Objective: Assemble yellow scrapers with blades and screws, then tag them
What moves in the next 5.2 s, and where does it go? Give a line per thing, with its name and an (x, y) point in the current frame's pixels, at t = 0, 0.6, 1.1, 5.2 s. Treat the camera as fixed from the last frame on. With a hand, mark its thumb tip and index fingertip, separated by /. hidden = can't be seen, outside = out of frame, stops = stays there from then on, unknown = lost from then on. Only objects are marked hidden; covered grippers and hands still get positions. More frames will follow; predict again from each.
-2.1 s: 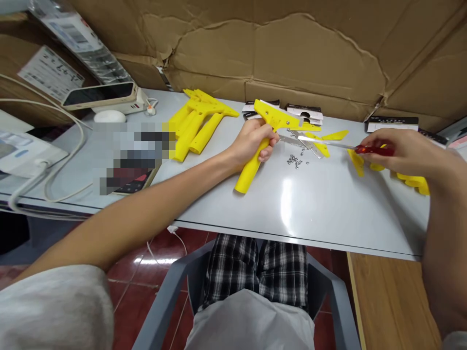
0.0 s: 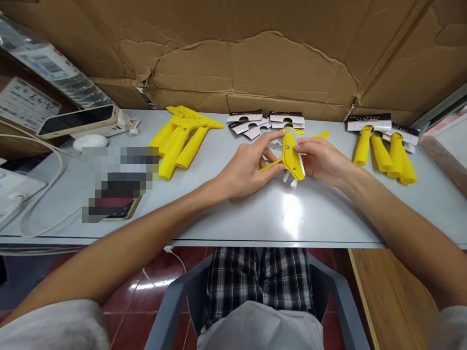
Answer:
yellow scraper with blade: (281, 163) (274, 162) (270, 158) (250, 161)
left hand: (285, 168)/(288, 137) (284, 162)/(283, 134) (281, 161)/(278, 129) (266, 152)/(261, 146)
right hand: (291, 149)/(290, 151) (292, 138)/(290, 143) (305, 134)/(298, 144) unknown

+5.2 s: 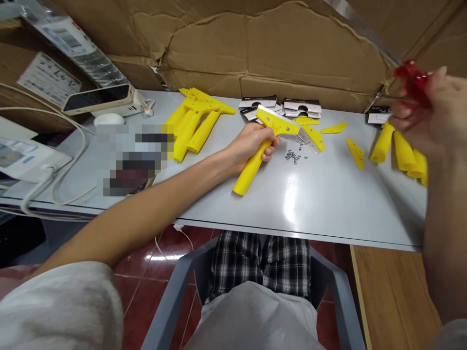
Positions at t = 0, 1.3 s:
yellow scraper with blade: (261, 150) (271, 164)
left hand: (278, 141)/(273, 134) (290, 160)/(288, 160)

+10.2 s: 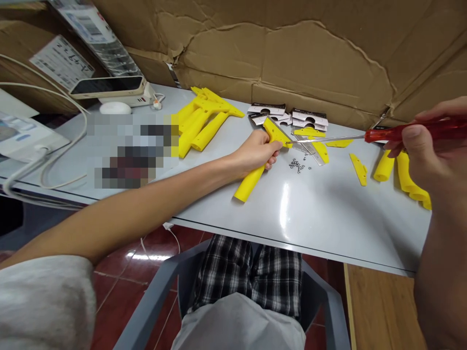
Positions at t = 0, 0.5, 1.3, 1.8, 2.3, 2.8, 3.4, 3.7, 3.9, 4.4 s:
yellow scraper with blade: (263, 158) (262, 160) (263, 159) (264, 159) (263, 154) (271, 145) (276, 157) (273, 163) (271, 163) (270, 159)
red-handled screwdriver: (369, 136) (368, 136) (366, 138) (362, 142) (387, 122) (373, 112) (352, 130) (348, 139) (345, 145) (342, 146)
left hand: (284, 145)/(278, 149) (285, 146)/(278, 149) (283, 144)/(278, 148) (283, 144)/(277, 148) (285, 133)/(279, 137) (266, 99)/(284, 122) (299, 131)/(292, 116) (303, 140)/(289, 113) (301, 143)/(291, 113) (294, 136)/(289, 127)
right hand: (398, 136)/(416, 112) (387, 149)/(420, 116) (400, 127)/(406, 129) (380, 154)/(390, 146) (401, 129)/(417, 125) (388, 116)/(365, 126) (354, 140)/(362, 145) (341, 153)/(351, 154) (343, 156)/(346, 156) (340, 157)/(337, 155)

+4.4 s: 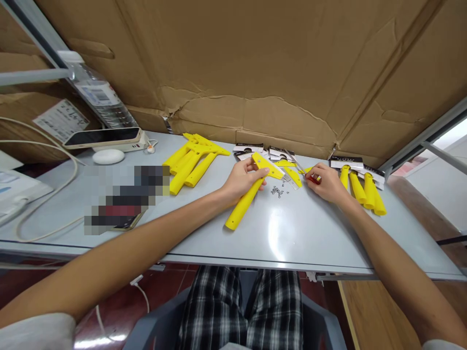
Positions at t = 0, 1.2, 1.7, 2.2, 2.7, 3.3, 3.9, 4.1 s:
yellow scraper with blade: (255, 189) (253, 192) (261, 204) (263, 207) (258, 189) (254, 188) stops
left hand: (271, 170)/(267, 163) (265, 176)/(264, 170) (276, 190)/(277, 181) (278, 191)/(278, 181) (271, 173)/(271, 168) (274, 175)/(270, 167) (272, 179)/(266, 173) (275, 179)/(268, 173)
right hand: (309, 181)/(307, 180) (283, 197)/(281, 199) (283, 187)/(282, 186) (283, 186)/(287, 181) (291, 179)/(294, 176) (301, 179)/(300, 179) (292, 191)/(287, 190) (285, 188)/(284, 189)

